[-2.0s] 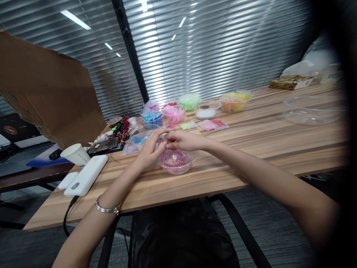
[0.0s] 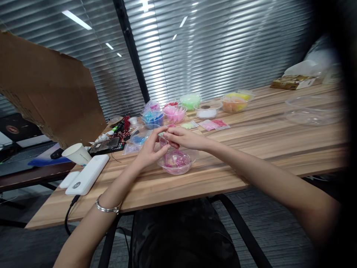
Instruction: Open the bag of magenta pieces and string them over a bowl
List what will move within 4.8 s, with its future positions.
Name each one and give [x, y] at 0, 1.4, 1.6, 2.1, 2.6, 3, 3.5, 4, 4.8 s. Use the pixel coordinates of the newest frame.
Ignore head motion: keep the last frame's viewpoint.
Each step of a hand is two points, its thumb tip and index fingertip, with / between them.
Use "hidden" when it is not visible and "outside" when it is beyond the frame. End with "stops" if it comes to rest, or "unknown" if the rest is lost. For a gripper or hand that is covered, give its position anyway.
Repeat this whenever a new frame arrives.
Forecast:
left hand: [171, 146]/[169, 128] [171, 150]/[162, 126] stops
right hand: [164, 135]/[172, 143] [165, 133]/[166, 137] [165, 135]/[164, 139] [167, 136]/[163, 139] [167, 138]/[163, 138] [167, 138]/[164, 139] [168, 138]/[163, 141] [166, 138]/[163, 141] [168, 137]/[166, 138]

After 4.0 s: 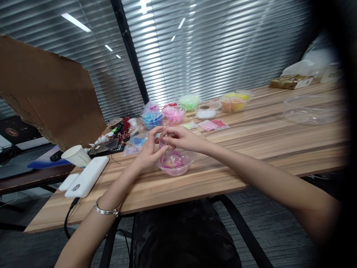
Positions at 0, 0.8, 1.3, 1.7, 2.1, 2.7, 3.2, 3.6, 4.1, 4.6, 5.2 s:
left hand: [169, 148]/[164, 128] [168, 145]/[164, 127] [168, 145]/[165, 128] [168, 145]/[166, 128] [168, 145]/[167, 129] [168, 145]/[168, 129] [168, 145]/[168, 129] [169, 145]/[170, 131] [169, 145]/[172, 135] [170, 145]/[174, 137] [169, 145]/[174, 138]
right hand: [165, 139]/[163, 142] [167, 138]/[165, 139] [167, 145]/[171, 147] [166, 145]/[172, 147] [167, 146]/[173, 150] [177, 153]/[178, 156] [178, 155]/[177, 158] [177, 155]/[177, 158] [175, 155]/[174, 157] [173, 163]/[176, 161] [176, 157]/[177, 160]

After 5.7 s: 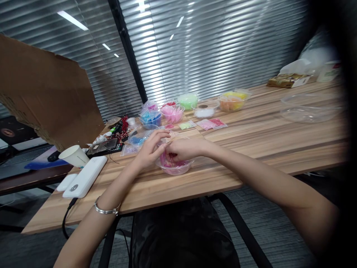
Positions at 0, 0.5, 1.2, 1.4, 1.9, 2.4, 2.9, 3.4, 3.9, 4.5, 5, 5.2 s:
left hand: [167, 145]/[172, 138] [164, 143]/[163, 127] [167, 148]/[161, 125] [167, 148]/[161, 125] [167, 147]/[162, 126] [167, 146]/[163, 126] [166, 146]/[164, 127] [163, 143]/[162, 127] [159, 140]/[158, 127] [159, 138]/[160, 127] stops
right hand: [174, 157]/[176, 159] [164, 137]/[164, 139] [162, 137]/[159, 138] [163, 137]/[159, 138] [163, 137]/[157, 138] [163, 137]/[157, 138] [165, 137]/[158, 138] [165, 138]/[157, 138] [164, 139]/[165, 139] [171, 164]/[165, 161] [173, 161]/[172, 164] [172, 160]/[173, 161]

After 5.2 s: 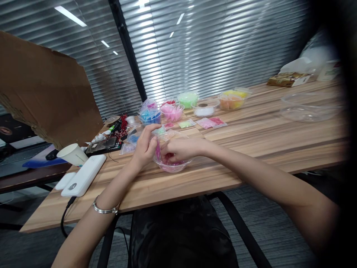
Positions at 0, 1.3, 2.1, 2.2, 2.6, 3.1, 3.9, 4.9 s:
left hand: [157, 137]/[162, 127] [158, 138]/[163, 129] [160, 140]/[162, 128] [161, 140]/[163, 128] [163, 141]/[163, 127] stops
right hand: [172, 159]/[173, 160] [163, 143]/[162, 145] [161, 137]/[160, 137] [162, 136]/[160, 136] [162, 136]/[159, 135] [162, 137]/[160, 136] [162, 137]/[158, 136] [161, 138]/[157, 137]

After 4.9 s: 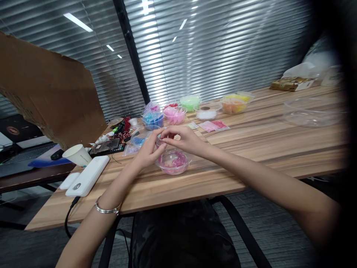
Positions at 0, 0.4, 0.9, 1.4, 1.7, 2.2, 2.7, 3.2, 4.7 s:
right hand: [164, 140]/[161, 140] [166, 139]/[160, 140] [173, 149]/[172, 153] unknown

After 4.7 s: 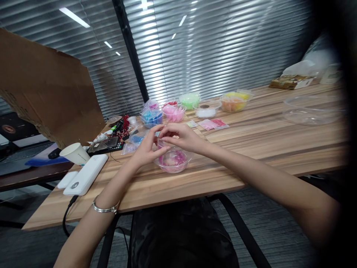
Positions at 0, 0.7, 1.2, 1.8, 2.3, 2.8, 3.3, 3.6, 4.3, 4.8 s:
left hand: [170, 148]/[166, 127] [170, 149]/[167, 127] [171, 155]/[161, 123] [170, 150]/[163, 124] [169, 148]/[164, 124] [169, 149]/[163, 124] [167, 145]/[163, 125] stops
right hand: [164, 139]/[160, 139] [164, 138]/[160, 137] [164, 139]/[160, 140] [163, 139]/[158, 140] [163, 138]/[158, 135] [164, 138]/[160, 140] [169, 133]/[163, 134] [171, 149]/[170, 153] [175, 165]/[170, 167] [174, 165]/[170, 167]

